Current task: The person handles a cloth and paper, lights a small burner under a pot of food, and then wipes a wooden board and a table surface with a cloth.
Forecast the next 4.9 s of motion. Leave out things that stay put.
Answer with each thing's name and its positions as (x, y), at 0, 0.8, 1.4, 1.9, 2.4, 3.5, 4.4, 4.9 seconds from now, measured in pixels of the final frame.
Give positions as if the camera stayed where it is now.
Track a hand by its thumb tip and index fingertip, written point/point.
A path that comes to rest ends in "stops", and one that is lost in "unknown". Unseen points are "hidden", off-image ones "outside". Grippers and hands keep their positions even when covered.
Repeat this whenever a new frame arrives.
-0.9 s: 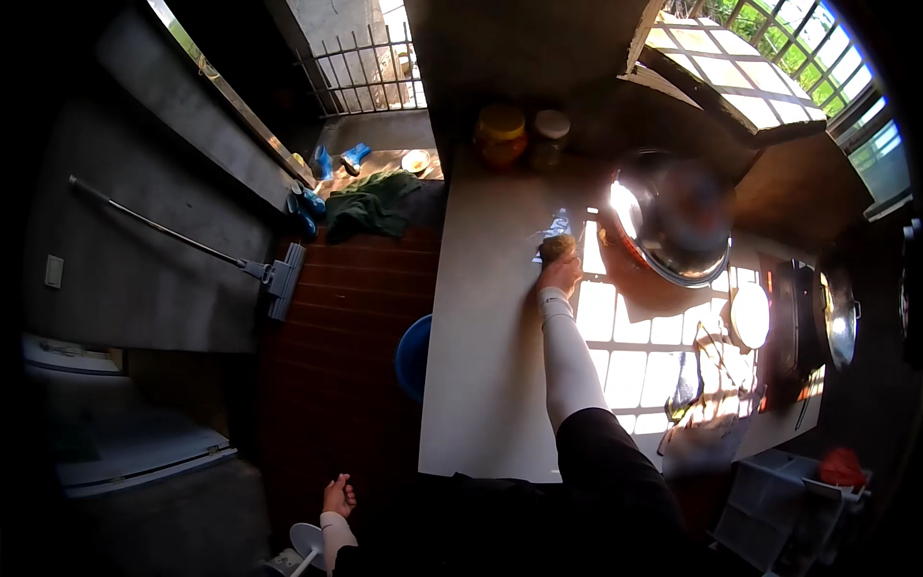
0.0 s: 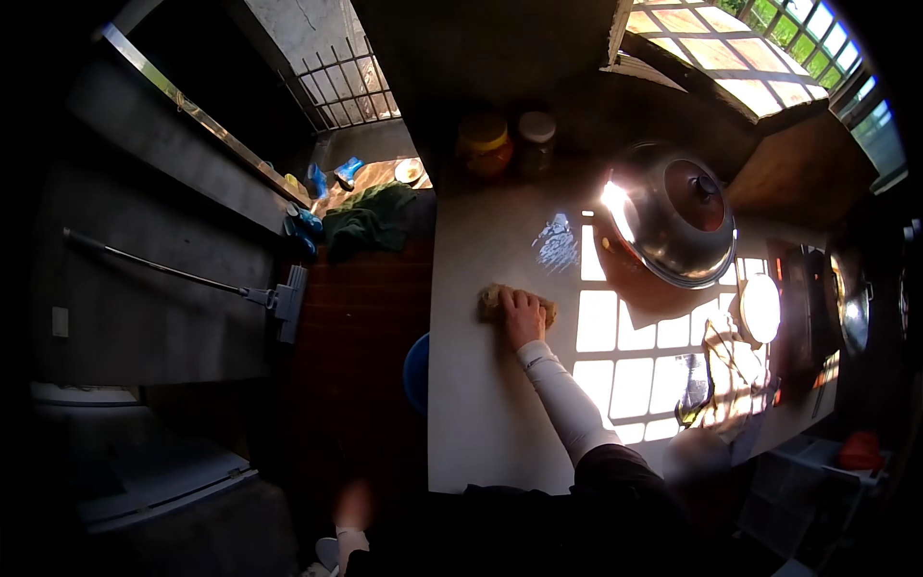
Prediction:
yellowish-brown wiping cloth: (515, 301) (455, 397) (408, 466) (421, 484) hidden (423, 436) (411, 443) (404, 446)
thin-bladed knife: hidden hidden hidden hidden (337, 529) (349, 502) (354, 523) (357, 509)
left hand: (365, 493)/(365, 489) (363, 513)/(359, 509) (345, 503)/(351, 515) (360, 542)/(363, 542) (344, 536)/(349, 538) (359, 510)/(362, 512) (362, 529)/(366, 529) (345, 527)/(357, 526)
right hand: (513, 308)/(507, 289) (481, 268)/(480, 252) (446, 460)/(436, 443) (408, 485)/(411, 471) (458, 483)/(472, 469) (433, 448)/(432, 423) (409, 412)/(411, 395) (405, 446)/(408, 427)

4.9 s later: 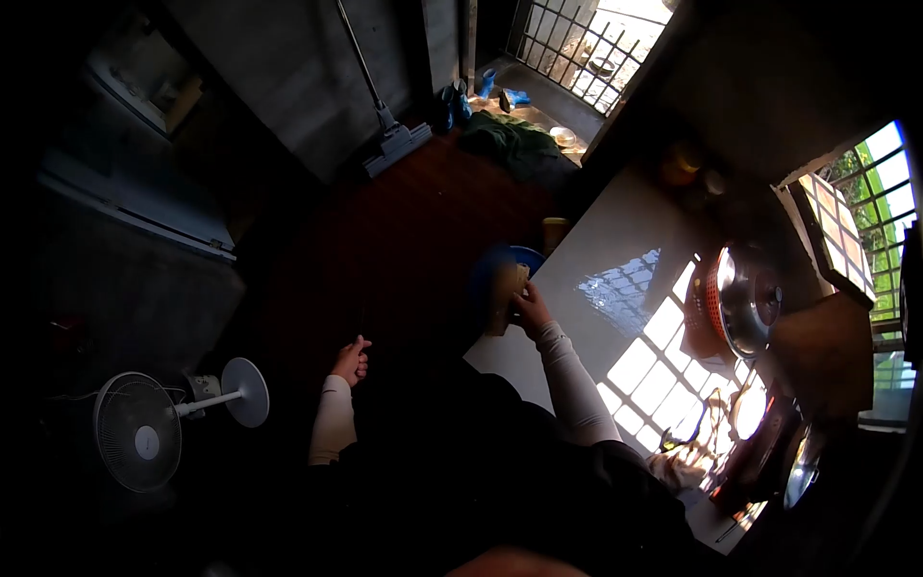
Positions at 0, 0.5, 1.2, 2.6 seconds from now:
yellowish-brown wiping cloth: (505, 294) (617, 315) (717, 358) (800, 182)
thin-bladed knife: (379, 331) (395, 319) hidden hidden
left hand: (360, 337)/(369, 345) (382, 344)/(385, 354) (401, 336)/(403, 339) (409, 355)/(410, 352)
right hand: (514, 292)/(517, 283) (620, 320)/(621, 318) (727, 369)/(726, 369) (807, 182)/(811, 182)

